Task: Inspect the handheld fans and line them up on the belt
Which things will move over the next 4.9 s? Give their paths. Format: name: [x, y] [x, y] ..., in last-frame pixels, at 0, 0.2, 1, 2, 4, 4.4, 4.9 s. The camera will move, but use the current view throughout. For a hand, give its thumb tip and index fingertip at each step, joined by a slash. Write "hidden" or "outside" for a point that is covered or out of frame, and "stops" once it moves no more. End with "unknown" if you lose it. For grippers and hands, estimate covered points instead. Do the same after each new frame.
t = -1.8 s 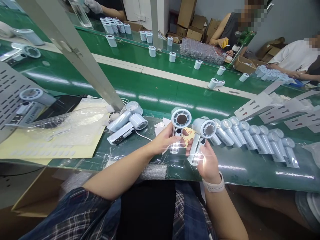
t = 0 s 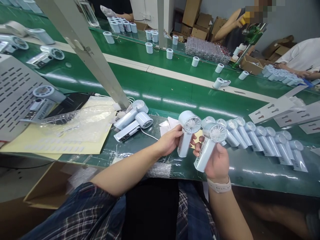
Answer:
light blue handheld fan: [187, 131] [190, 132] [193, 137] [164, 153] hidden hidden hidden
light blue handheld fan: [210, 143] [212, 144] [214, 146] [297, 191] hidden [296, 172] [296, 172]
light blue handheld fan: [134, 127] [134, 127] [134, 127] hidden [142, 121] [149, 124] [148, 119]
light blue handheld fan: [131, 114] [131, 114] [131, 114] [131, 114] [131, 114] [147, 116] [150, 112]
white charging cable: [149, 135] [149, 135] [149, 135] [149, 135] [149, 135] [165, 142] [168, 142]
left hand: [185, 133]/[191, 129] [188, 136]/[190, 129] [191, 143]/[187, 134] [164, 138]/[161, 108] [140, 125]/[138, 124] [148, 130]/[144, 124] [147, 126]/[141, 122]
right hand: [216, 139]/[206, 139] [218, 142]/[211, 138] [218, 143]/[212, 136] [233, 200]/[256, 165] [219, 144]/[218, 138] [190, 137]/[189, 137] [194, 138]/[194, 135]

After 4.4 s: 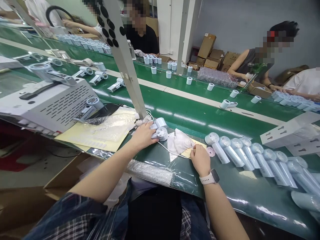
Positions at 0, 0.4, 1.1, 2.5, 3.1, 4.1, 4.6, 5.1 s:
light blue handheld fan: [158, 134] [158, 129] [148, 116] [156, 123] [151, 122] [172, 130] [180, 134] [181, 134]
light blue handheld fan: [159, 124] [162, 121] [164, 112] [135, 102] [131, 102] [192, 135] [204, 143] [199, 141]
white charging cable: [169, 151] [173, 151] [172, 149] [146, 136] [147, 134] [156, 134] stops
left hand: [157, 139]/[154, 134] [156, 135]/[152, 131] [144, 114]/[156, 117] [148, 123]/[168, 132] [143, 120]/[164, 131] unknown
right hand: [194, 151]/[192, 151] [197, 152]/[197, 149] [199, 150]/[198, 144] [171, 150]/[168, 159] [173, 148]/[172, 160] [188, 157]/[191, 149] [203, 156]/[204, 151] [199, 157]/[200, 151]

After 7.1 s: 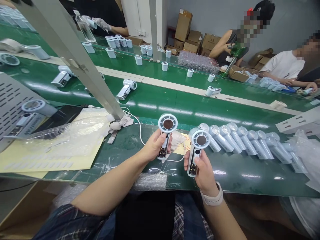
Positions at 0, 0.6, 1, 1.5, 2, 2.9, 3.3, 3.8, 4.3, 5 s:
light blue handheld fan: [166, 133] [177, 143] [176, 143] [172, 139] [178, 144] [175, 165] [133, 169] [181, 170] [256, 171] [278, 170]
light blue handheld fan: [197, 149] [191, 147] [192, 147] [193, 151] [196, 149] [199, 171] [226, 207] [209, 177] [276, 177] outside
white charging cable: [141, 137] [141, 137] [141, 137] [141, 137] [141, 137] [141, 137] [141, 137] [141, 137] [141, 137] [149, 150]
left hand: [168, 133]/[170, 135] [173, 142]/[177, 138] [172, 153]/[180, 141] [171, 140]/[178, 140] [175, 148]/[179, 135] [174, 172]/[175, 157] [142, 144]/[133, 120] [187, 179]/[180, 153] [186, 158]/[190, 156] [190, 193]/[197, 186]
right hand: [194, 155]/[190, 150] [200, 149]/[189, 146] [202, 150]/[192, 146] [203, 147]/[194, 148] [205, 147]/[203, 137] [192, 181]/[202, 156] [221, 177]/[223, 152] [202, 181]/[197, 143] [263, 181]/[270, 162] [193, 145]/[192, 147]

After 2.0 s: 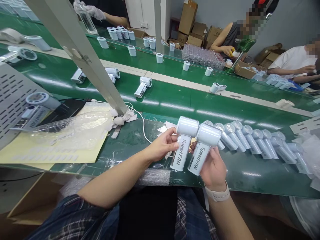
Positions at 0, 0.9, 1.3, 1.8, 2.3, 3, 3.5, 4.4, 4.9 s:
light blue handheld fan: [183, 141] [180, 162] [139, 170] [187, 168] [256, 169] [284, 171] stops
light blue handheld fan: [204, 147] [208, 170] [241, 210] [219, 177] [281, 177] outside hidden hidden hidden
light blue handheld fan: [143, 87] [143, 87] [143, 87] [143, 87] [143, 87] [143, 87] [167, 89] [157, 84] [164, 88]
light blue handheld fan: [113, 75] [113, 75] [113, 75] [113, 75] [113, 75] [113, 75] [113, 75] [135, 72] [114, 82]
white charging cable: [145, 133] [145, 133] [145, 133] [145, 133] [145, 133] [154, 146] [159, 149] hidden hidden
left hand: [180, 145]/[184, 132] [180, 169]/[181, 155] [148, 141]/[139, 115] [192, 177]/[186, 150] [190, 155]/[193, 153] [194, 189]/[201, 183] [169, 95]/[165, 92] [162, 90]/[153, 88] [174, 93]/[169, 93]
right hand: [210, 145]/[208, 135] [197, 178]/[208, 154] [228, 176]/[230, 151] [208, 179]/[202, 140] [266, 180]/[274, 162] [197, 142]/[195, 144] [186, 143]/[187, 143] unknown

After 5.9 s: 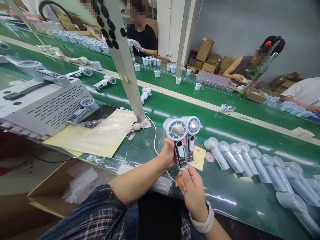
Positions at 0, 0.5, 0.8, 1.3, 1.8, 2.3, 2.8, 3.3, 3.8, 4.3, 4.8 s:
light blue handheld fan: [191, 136] [179, 135] [177, 139] [180, 138] [177, 132] [210, 158] [203, 158] [209, 158] [204, 160] [206, 161] [208, 166]
light blue handheld fan: [178, 141] [163, 139] [160, 142] [166, 148] [167, 137] [167, 148] [180, 153] [183, 155] [179, 152] [182, 154] [189, 158]
white charging cable: [157, 152] [171, 173] [171, 176] [171, 178] [174, 174] [157, 144] stops
left hand: [164, 139]/[184, 146] [150, 134]/[173, 144] [146, 137]/[169, 148] [152, 153]/[177, 154] [159, 139]/[177, 137] [174, 147]/[181, 154] [183, 170]/[182, 163] [183, 171]/[183, 162] [179, 165]/[179, 162] [183, 163]/[182, 155] [184, 159]/[182, 154]
right hand: [185, 168]/[179, 177] [182, 168]/[176, 178] [180, 172]/[178, 185] [187, 168]/[183, 182] [189, 166]/[186, 166] [203, 167]/[203, 160] [199, 170]/[196, 163] [201, 169]/[197, 164] [199, 168]/[194, 166] [200, 167]/[196, 165] [213, 165]/[197, 163]

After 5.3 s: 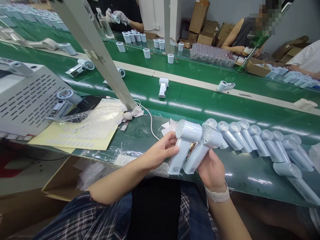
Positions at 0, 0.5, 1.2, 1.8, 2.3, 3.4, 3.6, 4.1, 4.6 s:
light blue handheld fan: [203, 147] [205, 154] [206, 150] [207, 154] [218, 164] [211, 152] [211, 151] [214, 155] [291, 176]
light blue handheld fan: [183, 143] [180, 146] [186, 146] [188, 148] [190, 158] [128, 130] [162, 149] [207, 160] [271, 171]
left hand: [179, 148]/[183, 139] [179, 142]/[186, 144] [183, 141]/[186, 138] [185, 148]/[186, 140] [186, 164]/[188, 147] [149, 145]/[116, 123] [162, 152]/[166, 145] [206, 174]/[213, 154] [199, 187]/[210, 178]
right hand: [210, 146]/[198, 144] [212, 149]/[202, 148] [213, 146]/[210, 135] [213, 150]/[207, 144] [204, 170]/[212, 150] unknown

